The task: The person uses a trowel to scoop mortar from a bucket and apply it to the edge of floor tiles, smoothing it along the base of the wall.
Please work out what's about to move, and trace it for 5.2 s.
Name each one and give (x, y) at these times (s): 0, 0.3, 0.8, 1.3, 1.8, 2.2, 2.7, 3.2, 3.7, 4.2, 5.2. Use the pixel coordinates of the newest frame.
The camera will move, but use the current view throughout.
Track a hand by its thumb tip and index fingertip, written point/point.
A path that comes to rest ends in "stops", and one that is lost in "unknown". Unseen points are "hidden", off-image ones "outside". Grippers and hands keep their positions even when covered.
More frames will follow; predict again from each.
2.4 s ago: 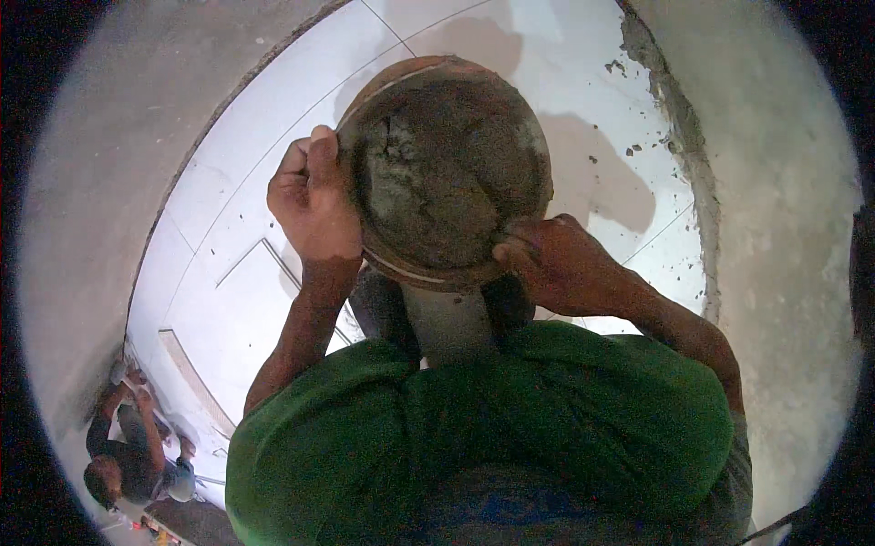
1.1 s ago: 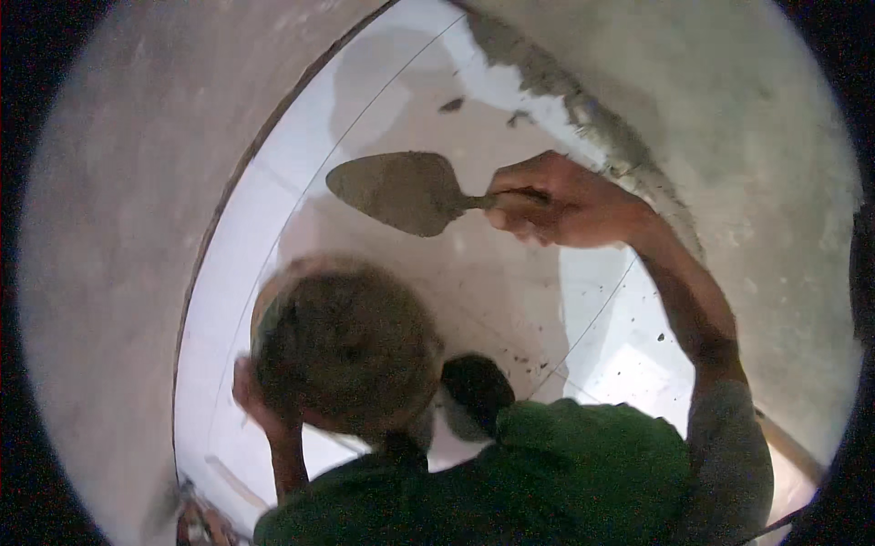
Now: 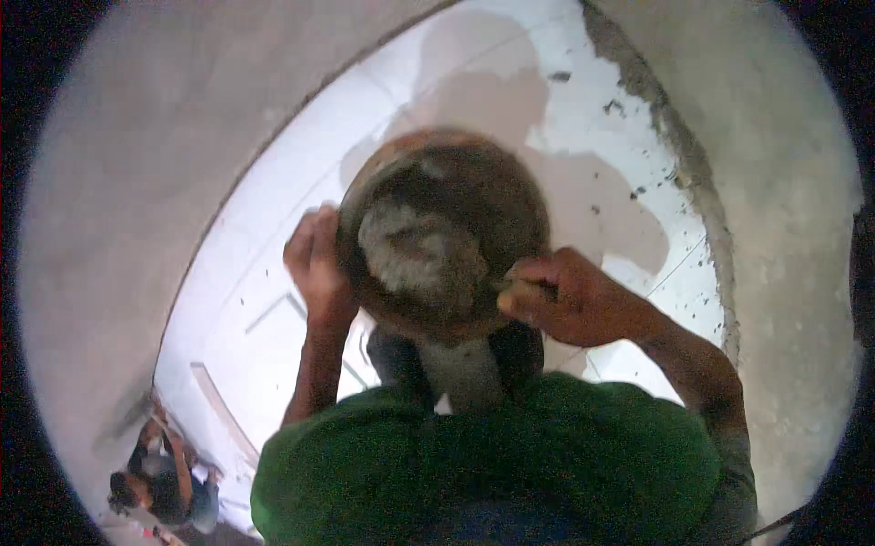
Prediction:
orange mortar bucket: (443, 235) (401, 244) (400, 245) (398, 249) (392, 250) stops
trowel with wooden handle: (479, 277) (521, 158) (544, 49) (560, 18) (592, 18) (597, 21) (583, 11) (613, 58) (648, 100) (684, 137) (611, 61)
left hand: (329, 213)/(340, 232) (286, 226)/(302, 243) (283, 224)/(302, 245) (282, 224)/(298, 247) (278, 227)/(296, 248) (282, 228)/(296, 237) (281, 223)/(297, 248) (283, 224)/(295, 241) (282, 225)/(296, 241) (281, 223)/(300, 238) (282, 224)/(294, 245)
right hand: (506, 305)/(526, 303) (570, 167)/(569, 186) (564, 50)/(556, 61) (551, 36)/(561, 33) (589, 40)/(597, 38) (591, 31)/(601, 43) (572, 28)/(581, 33) (610, 88)/(616, 83) (651, 121)/(655, 121) (684, 159)/(687, 154) (612, 70)/(611, 87)

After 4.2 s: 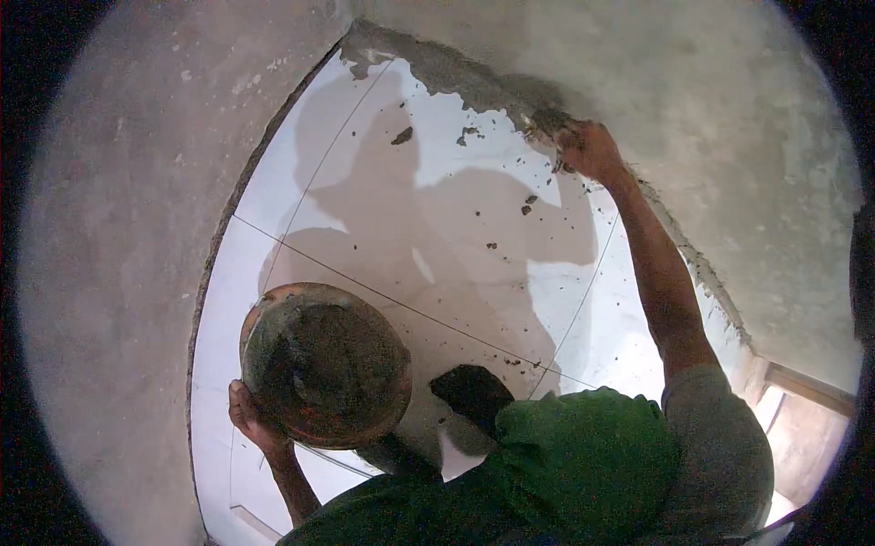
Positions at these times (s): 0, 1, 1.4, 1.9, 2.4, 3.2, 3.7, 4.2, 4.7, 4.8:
trowel with wooden handle: (552, 121) (449, 88) (486, 133) (495, 116) (434, 113) (371, 100) (329, 78) (335, 79) (340, 59) (340, 59)
right hand: (561, 143)/(564, 135) (453, 97)/(461, 113) (491, 133)/(496, 141) (492, 130)/(503, 145) (404, 130)/(411, 132) (371, 116)/(372, 112) (328, 84)/(322, 93) (331, 85)/(325, 94) (336, 67)/(330, 78) (336, 70)/(329, 81)

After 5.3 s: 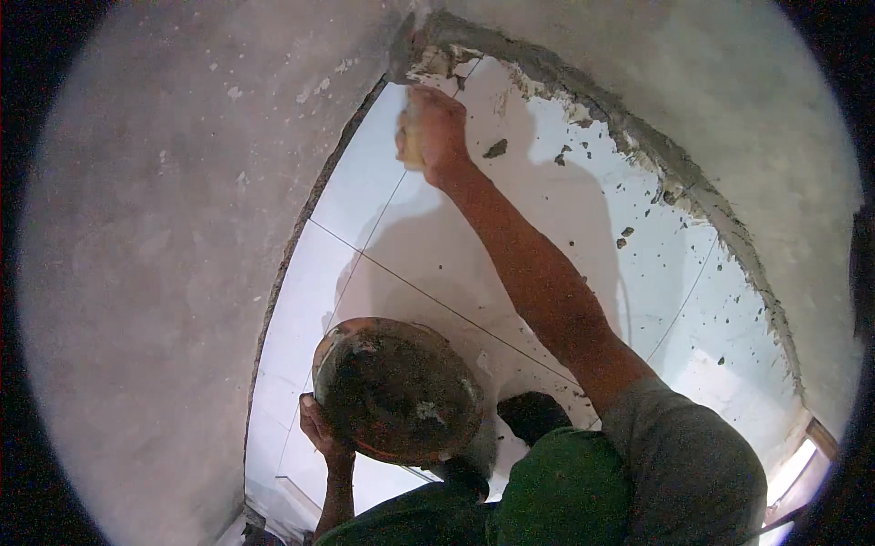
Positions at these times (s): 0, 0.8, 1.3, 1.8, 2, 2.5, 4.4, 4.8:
orange mortar bucket: (396, 392) (402, 386) (407, 388) (407, 388) (405, 388) (400, 384) (386, 376) (383, 371)
trowel with wooden handle: (406, 82) (492, 88) (483, 50) (508, 53) (513, 56) (532, 74) (594, 113) (648, 153)
right hand: (421, 90)/(412, 101) (512, 126)/(517, 112) (482, 81)/(496, 71) (513, 80)/(520, 70) (519, 85)/(529, 77) (541, 104)/(546, 91) (582, 144)/(590, 143) (647, 190)/(650, 176)

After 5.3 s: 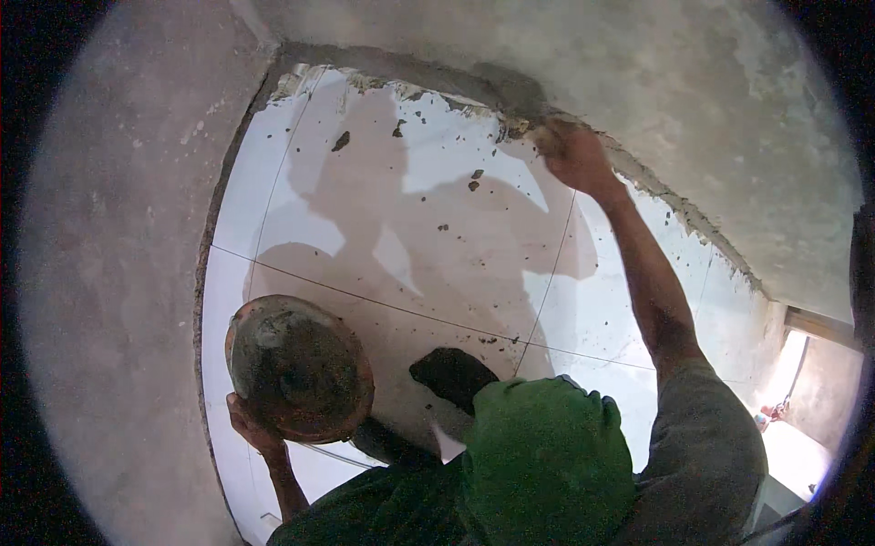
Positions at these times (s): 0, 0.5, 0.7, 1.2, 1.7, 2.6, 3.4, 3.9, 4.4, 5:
orange mortar bucket: (299, 370) (298, 369) (298, 370) (299, 369) (299, 369) (298, 369) (288, 367) (291, 364) (296, 363) (274, 371)
trowel with wooden handle: (535, 115) (432, 86) (502, 108) (572, 158) (569, 153) (566, 138) (665, 165) (526, 224) (286, 354) (307, 329)
left hand: (229, 397)/(251, 401) (229, 397)/(250, 404) (228, 397)/(249, 402) (229, 397)/(249, 403) (228, 398)/(249, 397) (229, 396)/(249, 398) (234, 398)/(232, 386) (260, 391)/(239, 377) (228, 367)/(251, 380) (212, 386)/(235, 397)
right hand: (538, 143)/(540, 132) (438, 117)/(445, 108) (505, 135)/(508, 128) (588, 194)/(585, 183) (580, 185)/(581, 174) (577, 165)/(578, 155) (664, 200)/(663, 188) (543, 261)/(542, 253) (321, 358)/(292, 347) (318, 341)/(319, 324)

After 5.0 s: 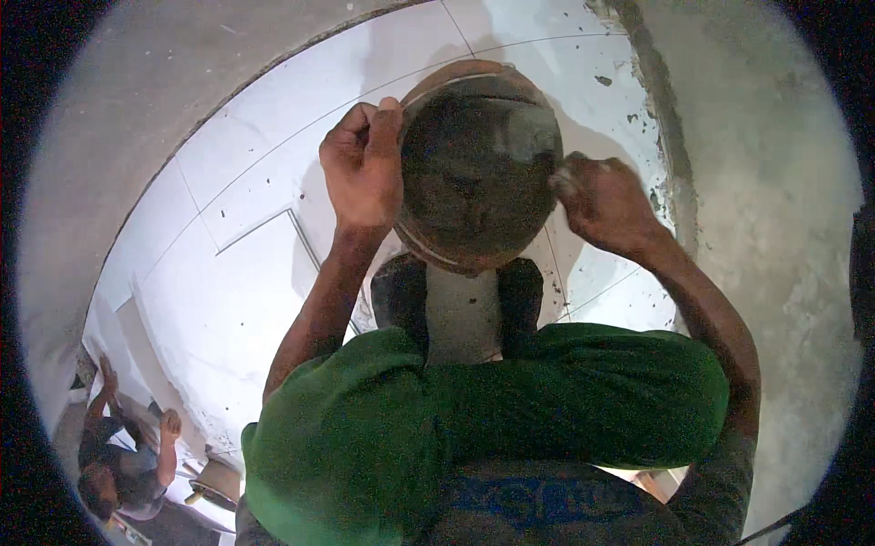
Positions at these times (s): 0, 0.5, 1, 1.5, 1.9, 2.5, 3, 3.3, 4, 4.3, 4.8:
orange mortar bucket: (474, 167) (421, 160) (406, 173) (364, 180) stops
trowel with wooden handle: (544, 172) (461, 200) (436, 212) (555, 105) (560, 27) (607, 43) (577, 5) (613, 10) (604, 9) (611, 17) (568, 107)
left hand: (396, 102)/(396, 143) (312, 143)/(326, 176) (298, 177)/(315, 193) (233, 153)/(251, 168) (153, 269)/(161, 274) (206, 163)/(212, 179) (209, 200)/(214, 213) (204, 212)/(212, 226) (205, 206)/(213, 219) (210, 219)/(221, 231) (212, 200)/(219, 214)
right hand: (554, 191)/(557, 180) (474, 222)/(497, 234) (460, 233)/(491, 245) (557, 127)/(544, 140) (533, 16)/(534, 25) (594, 58)/(595, 55) (582, 29)/(582, 15) (614, 31)/(612, 21) (605, 31)/(607, 16) (614, 38)/(618, 28) (589, 127)/(586, 112)

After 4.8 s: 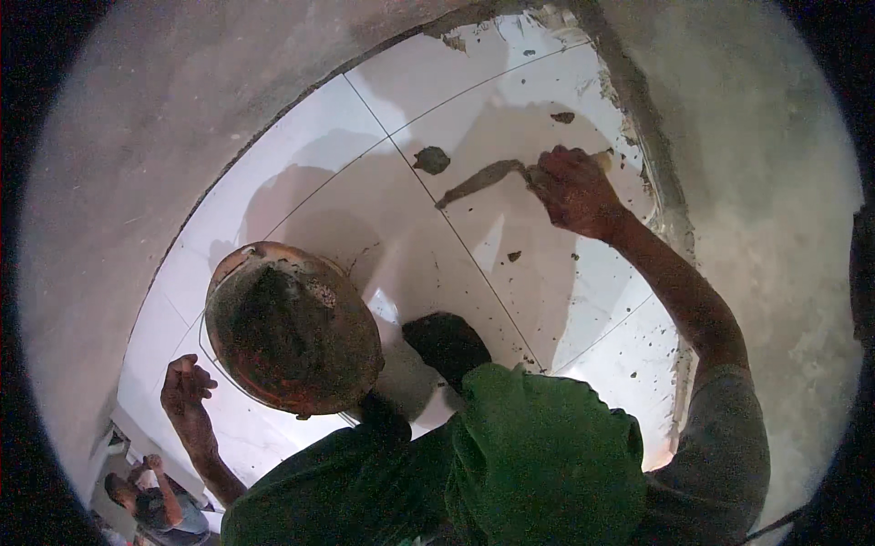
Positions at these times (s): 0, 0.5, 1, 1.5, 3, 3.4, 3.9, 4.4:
trowel with wooden handle: (517, 168) (502, 97) (543, 12) (553, 141) (507, 10) (468, 31) stops
left hand: (184, 362)/(196, 361) (183, 366)/(194, 366) (189, 371)/(197, 366) (178, 345)/(184, 337) (183, 369)/(193, 366) (182, 362)/(192, 360) (182, 365)/(193, 362) (186, 368)/(196, 364)
right hand: (544, 188)/(539, 171) (526, 124)/(520, 101) (550, 36)/(558, 25) (568, 150)/(551, 149) (519, 21)/(507, 19) (481, 35)/(465, 42) (465, 40)/(454, 44) (480, 41)/(464, 46)

